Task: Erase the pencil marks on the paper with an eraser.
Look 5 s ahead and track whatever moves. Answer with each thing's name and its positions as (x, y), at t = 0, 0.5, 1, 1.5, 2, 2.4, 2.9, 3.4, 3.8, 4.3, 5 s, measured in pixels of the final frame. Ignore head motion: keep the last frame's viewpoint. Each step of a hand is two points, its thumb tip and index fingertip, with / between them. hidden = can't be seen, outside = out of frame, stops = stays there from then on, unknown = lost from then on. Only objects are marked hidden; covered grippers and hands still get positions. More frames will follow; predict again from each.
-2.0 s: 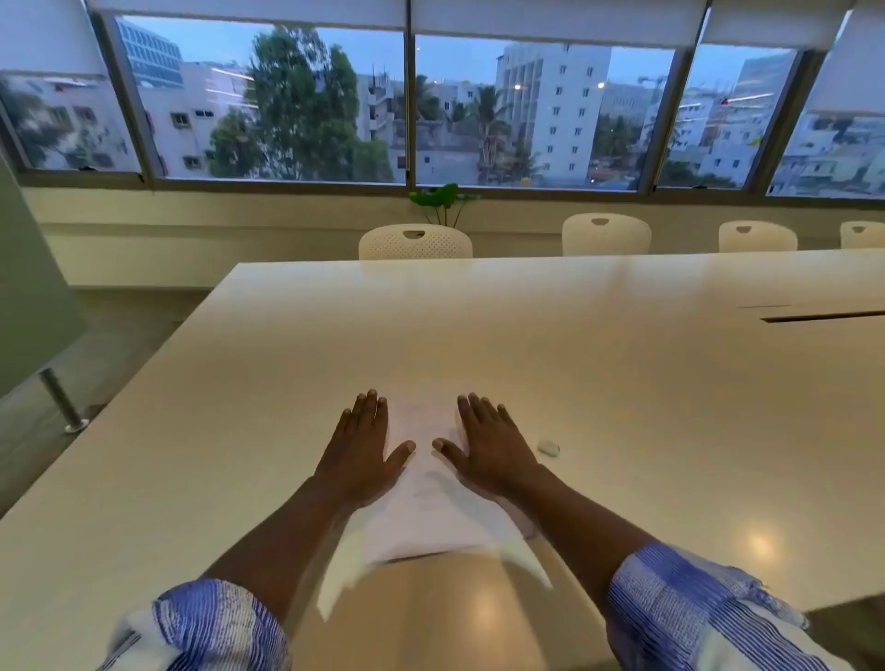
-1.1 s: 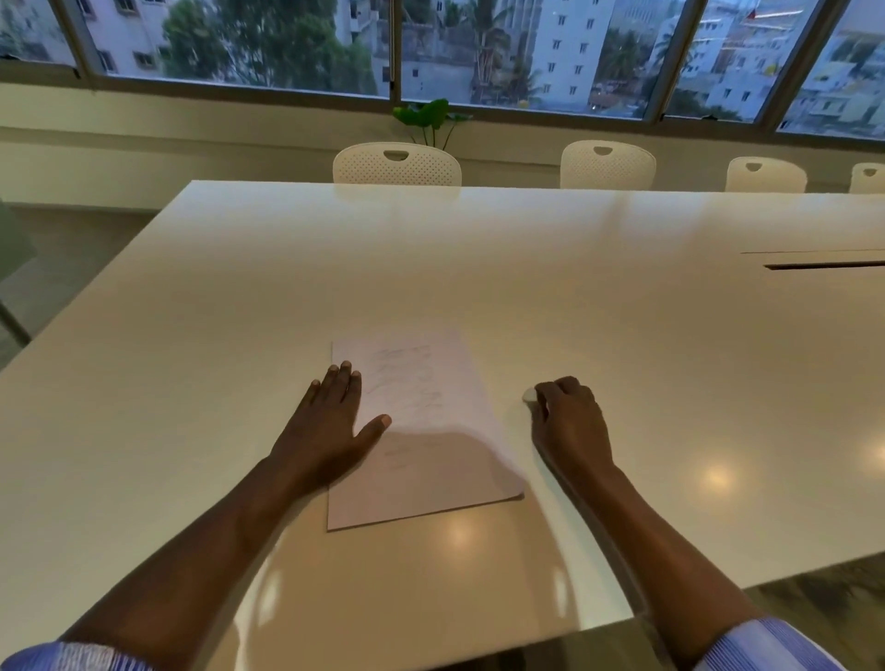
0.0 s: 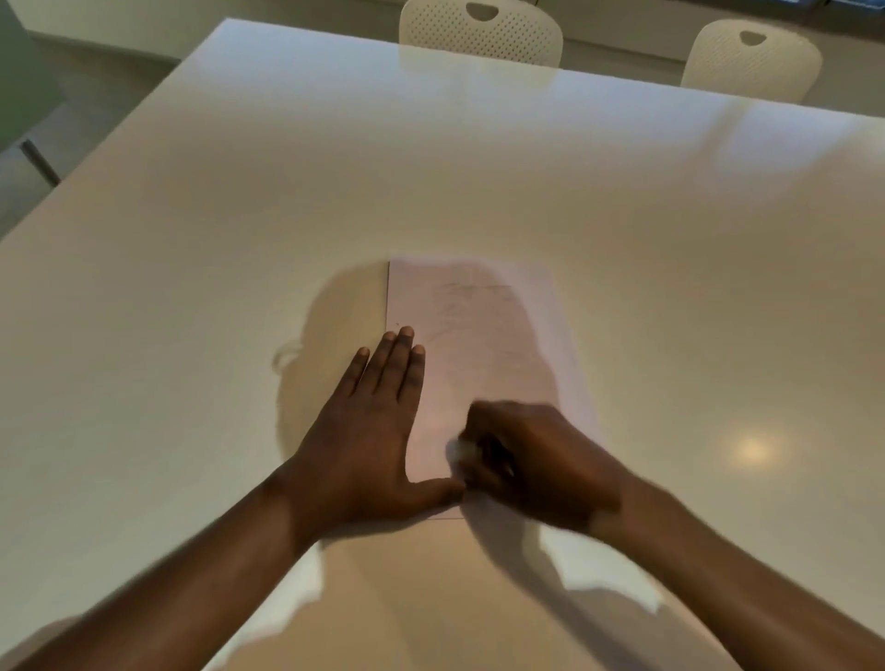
small white eraser: (460, 451) (452, 444) (454, 440) (442, 373) (432, 360) (419, 291) (437, 309) (429, 319) (437, 348) (438, 387) (446, 373)
right hand: (458, 452)/(470, 452) (445, 453)/(454, 454) (444, 447)/(458, 450) (437, 373)/(443, 367) (427, 357)/(435, 353) (419, 282)/(427, 280) (438, 302)/(444, 301) (430, 309)/(437, 309) (432, 344)/(441, 342) (435, 379)/(448, 382) (438, 373)/(447, 373)

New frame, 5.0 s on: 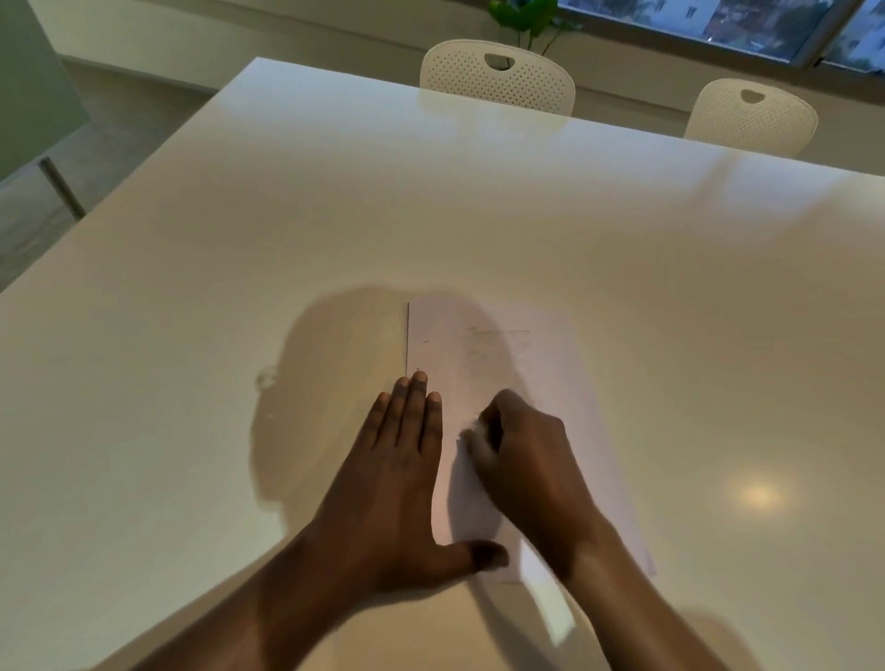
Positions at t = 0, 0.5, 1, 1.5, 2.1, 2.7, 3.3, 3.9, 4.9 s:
small white eraser: (474, 430) (474, 421) (478, 379) (484, 338) (468, 349) (481, 445) (482, 463) (494, 499) (495, 376)
right hand: (462, 426)/(472, 427) (466, 412)/(478, 413) (476, 369)/(487, 370) (484, 331)/(495, 334) (464, 340)/(475, 340) (473, 442)/(479, 444) (473, 455)/(484, 459) (487, 494)/(504, 508) (495, 367)/(503, 367)

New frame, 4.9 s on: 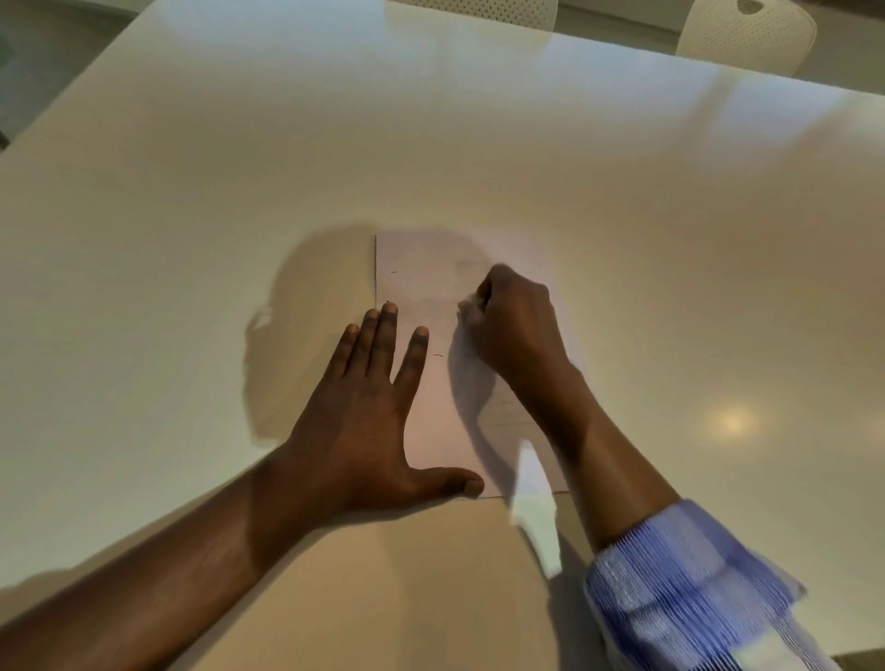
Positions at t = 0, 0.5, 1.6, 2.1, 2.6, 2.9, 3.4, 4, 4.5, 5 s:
small white eraser: (469, 306) (471, 302) (479, 312) (473, 316) (464, 335) (464, 333) (468, 297) (470, 313) (472, 301) (463, 269)
right hand: (468, 296)/(477, 296) (471, 292)/(481, 291) (480, 301)/(488, 301) (474, 302)/(484, 305) (460, 323)/(469, 326) (459, 323)/(472, 324) (464, 293)/(477, 293) (468, 303)/(481, 307) (471, 292)/(483, 295) (464, 263)/(474, 267)

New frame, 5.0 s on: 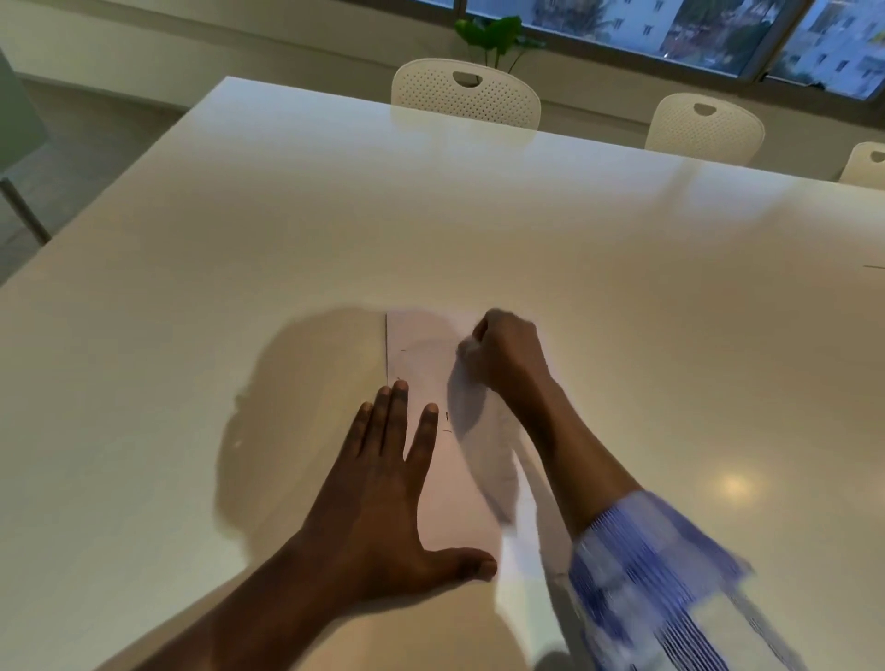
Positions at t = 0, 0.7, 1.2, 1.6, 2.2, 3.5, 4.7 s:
small white eraser: (467, 346) (517, 436) (539, 477) (504, 429) (487, 407) (501, 414) (518, 420)
left hand: (490, 563)/(430, 396) (490, 565)/(427, 398) (533, 571)/(460, 412) (525, 547)/(463, 413) (525, 547)/(462, 411) (542, 539)/(468, 405) (543, 545)/(476, 408)
right hand: (469, 341)/(478, 343) (508, 435)/(526, 448) (530, 480)/(538, 467) (497, 422)/(504, 423) (484, 403)/(490, 395) (495, 408)/(503, 403) (513, 416)/(522, 411)

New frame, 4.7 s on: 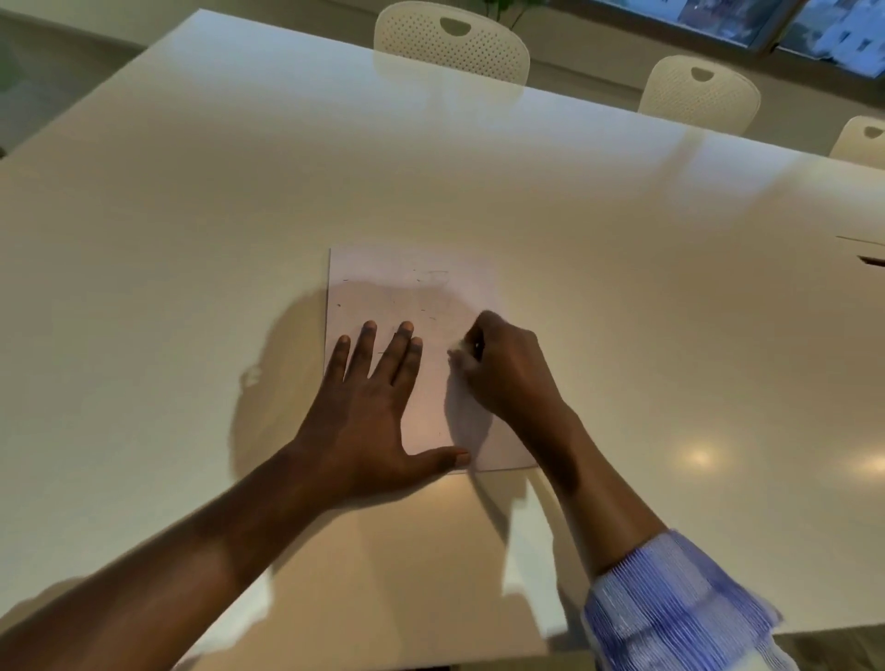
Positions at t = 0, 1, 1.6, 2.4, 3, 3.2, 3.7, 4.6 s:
small white eraser: (459, 349) (441, 294) (452, 287) (465, 372) (437, 377) (425, 315) (444, 402) (430, 274)
left hand: (464, 452)/(418, 334) (465, 452)/(412, 328) (467, 451)/(413, 329) (462, 449)/(411, 331) (463, 450)/(398, 328) stops
right hand: (454, 344)/(464, 341) (440, 287)/(448, 286) (450, 281)/(458, 282) (462, 368)/(471, 370) (434, 376)/(442, 372) (422, 306)/(428, 305) (445, 397)/(453, 399) (430, 265)/(438, 264)

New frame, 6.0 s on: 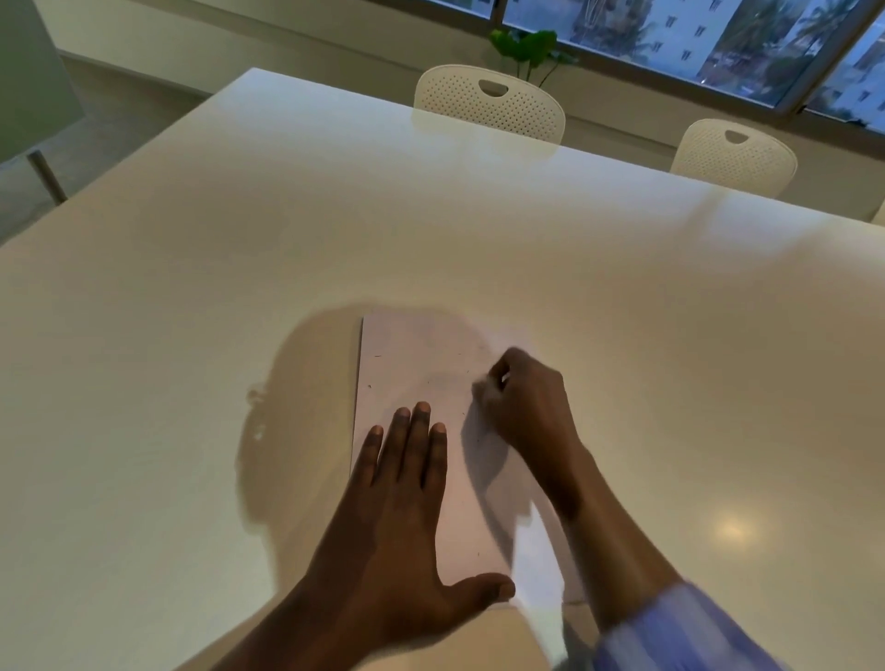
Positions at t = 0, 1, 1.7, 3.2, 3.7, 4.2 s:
small white eraser: (484, 385) (468, 393) (476, 344) (497, 412) (501, 394) (465, 466)
left hand: (512, 586)/(441, 421) (512, 580)/(439, 417) (513, 578)/(438, 418) (510, 584)/(441, 422) (511, 581)/(442, 420) (455, 546)/(379, 416)
right hand: (483, 374)/(491, 378) (461, 383)/(471, 384) (478, 337)/(483, 339) (496, 403)/(504, 407) (504, 386)/(510, 389) (463, 462)/(473, 460)

